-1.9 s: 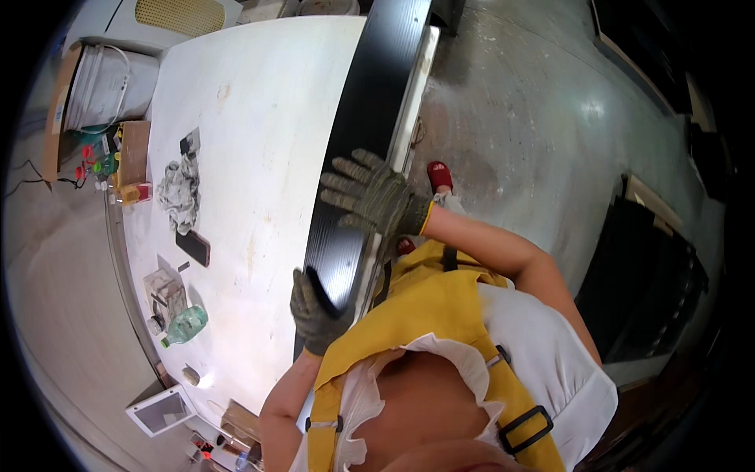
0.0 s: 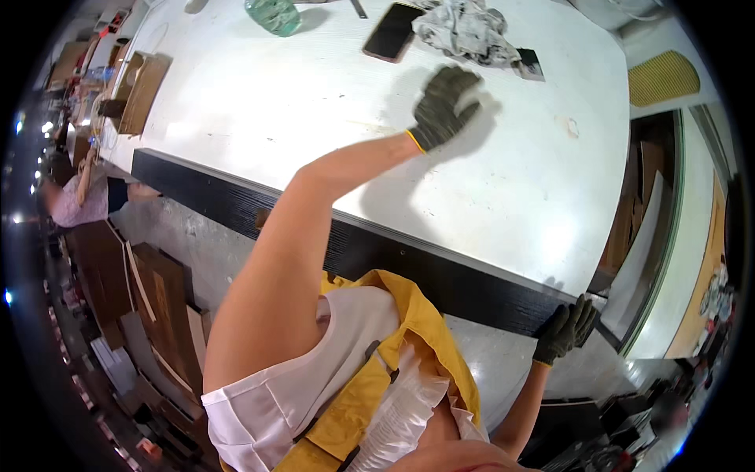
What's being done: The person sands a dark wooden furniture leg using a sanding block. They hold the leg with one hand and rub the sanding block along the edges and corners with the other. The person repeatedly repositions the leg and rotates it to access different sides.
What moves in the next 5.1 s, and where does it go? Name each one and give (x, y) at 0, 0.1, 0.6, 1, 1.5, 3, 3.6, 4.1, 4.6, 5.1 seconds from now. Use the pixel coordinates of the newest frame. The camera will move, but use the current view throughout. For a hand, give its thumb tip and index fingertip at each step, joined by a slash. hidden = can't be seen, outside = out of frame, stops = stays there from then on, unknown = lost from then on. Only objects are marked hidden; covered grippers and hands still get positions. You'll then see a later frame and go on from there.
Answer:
stack of long black wooden boards: (383, 260) (382, 254) (372, 257) (370, 263) (378, 250) (548, 297) (548, 296) (547, 293) stops
thin metal snap-off blade: (359, 8) (359, 8) (353, 10) (350, 11) (333, 26) (561, 325) (561, 318) stops
left hand: (482, 116)/(483, 90) (455, 80)/(450, 56) (356, 9)/(346, 4) (340, 12)/(339, 10) (325, 27)/(323, 27) (529, 318)/(578, 287) (528, 321)/(575, 290) (526, 319)/(574, 287) (521, 318)/(572, 284) (519, 321)/(572, 286)
right hand: (571, 298)/(586, 285) (571, 302)/(585, 290) (574, 305)/(587, 293) (574, 305)/(586, 292) (568, 304)/(581, 292) (538, 335)/(554, 329) (542, 337)/(551, 328) (541, 333)/(554, 327) (546, 333)/(558, 328) (547, 335)/(555, 327)

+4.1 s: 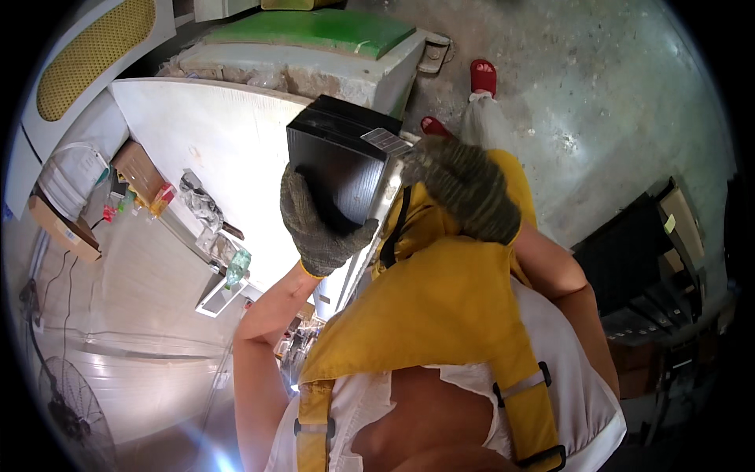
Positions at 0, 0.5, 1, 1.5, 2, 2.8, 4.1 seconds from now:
thin metal snap-off blade: (388, 143) (393, 132) (382, 145) (376, 159) (383, 137) (372, 125) (359, 68)
right hand: (433, 173)/(416, 154) (429, 168)/(419, 149) (430, 172)/(413, 157) (423, 185)/(403, 171) (427, 165)/(417, 148) (418, 168)/(403, 148) (389, 84)/(379, 81)

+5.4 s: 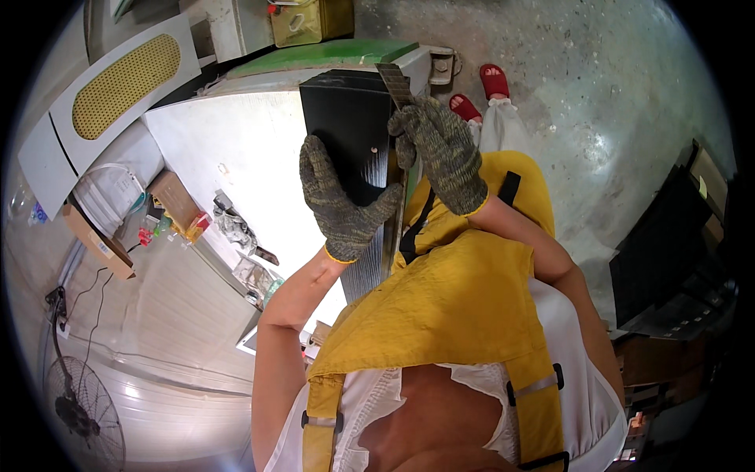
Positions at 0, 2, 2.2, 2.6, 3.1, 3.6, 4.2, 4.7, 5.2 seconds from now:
thin metal snap-off blade: (395, 85) (420, 81) (423, 67) (388, 88) (396, 87) (381, 90) (430, 79) (430, 77) (418, 86)
right hand: (407, 118)/(392, 119) (431, 106)/(421, 90) (425, 117)/(412, 107) (405, 132)/(391, 118) (413, 134)/(406, 109) (415, 133)/(398, 113) (435, 121)/(425, 102) (436, 108)/(422, 87) (433, 106)/(426, 94)

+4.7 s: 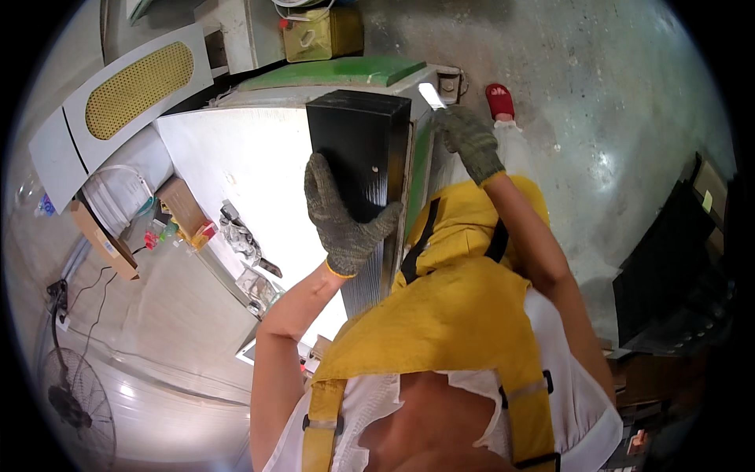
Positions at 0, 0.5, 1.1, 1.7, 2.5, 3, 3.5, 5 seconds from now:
stack of long black wooden boards: (360, 168) (362, 169) (366, 174) (371, 172) (377, 177) (374, 171) (371, 171) (372, 161)
thin metal snap-off blade: (432, 97) (420, 106) (420, 78) (426, 107) (358, 108) (366, 105) (367, 96) (366, 95)
left hand: (393, 199)/(320, 154) (396, 203)/(324, 157) (403, 200)/(329, 152) (405, 211)/(326, 161) (407, 215)/(336, 167) (405, 212)/(335, 165) (401, 209)/(337, 166) (400, 203)/(345, 159)
right hand: (437, 127)/(424, 106) (434, 126)/(428, 114) (433, 134)/(415, 106) (454, 136)/(441, 124) (397, 95)/(366, 97) (406, 92)/(381, 93) (399, 84)/(375, 86) (369, 61)/(357, 78)

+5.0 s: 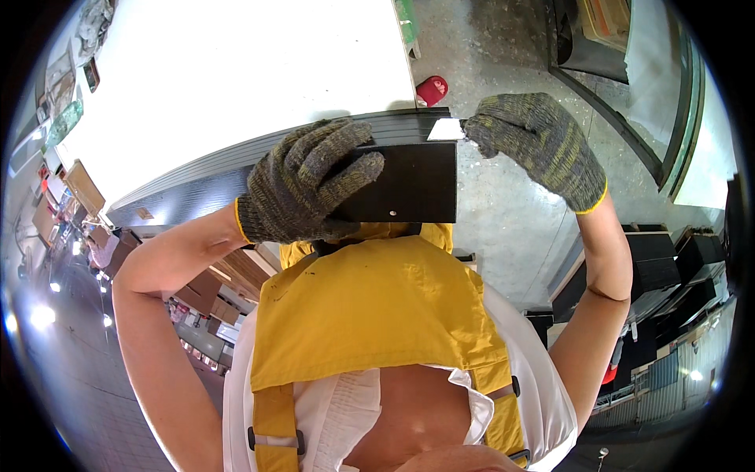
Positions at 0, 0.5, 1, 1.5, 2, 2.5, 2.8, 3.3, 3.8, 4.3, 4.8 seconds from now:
stack of long black wooden boards: (383, 177) (385, 177) (382, 173) (378, 171) (377, 174) (375, 170) (370, 176) (373, 168) stops
thin metal snap-off blade: (446, 130) (436, 127) (441, 111) (438, 90) (436, 101) (448, 89) (416, 98) (417, 80) (420, 96) (430, 94) (436, 94)
left hand: (355, 215)/(378, 161) (354, 219)/(377, 161) (350, 215)/(374, 162) (352, 215)/(371, 159) (354, 209)/(370, 151) (351, 210)/(367, 140) (347, 212)/(366, 143) (345, 208)/(365, 140) (344, 204)/(363, 144) (344, 206)/(361, 142) (352, 209)/(368, 148)
right hand: (489, 139)/(465, 117) (483, 143)/(464, 119) (480, 129)/(463, 109) (475, 116)/(463, 98) (469, 133)/(457, 106) (456, 129)/(448, 102) (444, 134)/(436, 110) (436, 123)/(432, 99) (435, 117)/(431, 104) (441, 120)/(438, 97) (455, 121)/(451, 100)

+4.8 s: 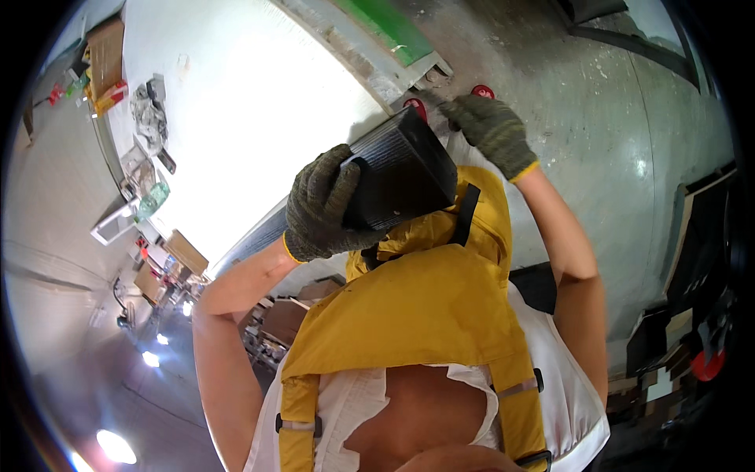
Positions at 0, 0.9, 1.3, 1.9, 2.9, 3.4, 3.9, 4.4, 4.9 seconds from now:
thin metal snap-off blade: (432, 98) (429, 121) (429, 90) (443, 100) (418, 121) (421, 117) (444, 106) (419, 102) (393, 133)
left hand: (383, 222)/(356, 162) (382, 226)/(371, 170) (381, 224)/(369, 171) (386, 228)/(376, 175) (380, 228)/(369, 168) (380, 224)/(368, 167) (380, 226)/(365, 165) (382, 221)/(362, 165) (381, 222)/(358, 165)
right hand: (460, 115)/(448, 97) (471, 115)/(435, 108) (450, 89)/(441, 79) (473, 96)/(442, 91) (463, 112)/(436, 99) (464, 117)/(432, 106) (460, 96)/(453, 89) (452, 127)/(441, 110) (443, 149)/(416, 131)

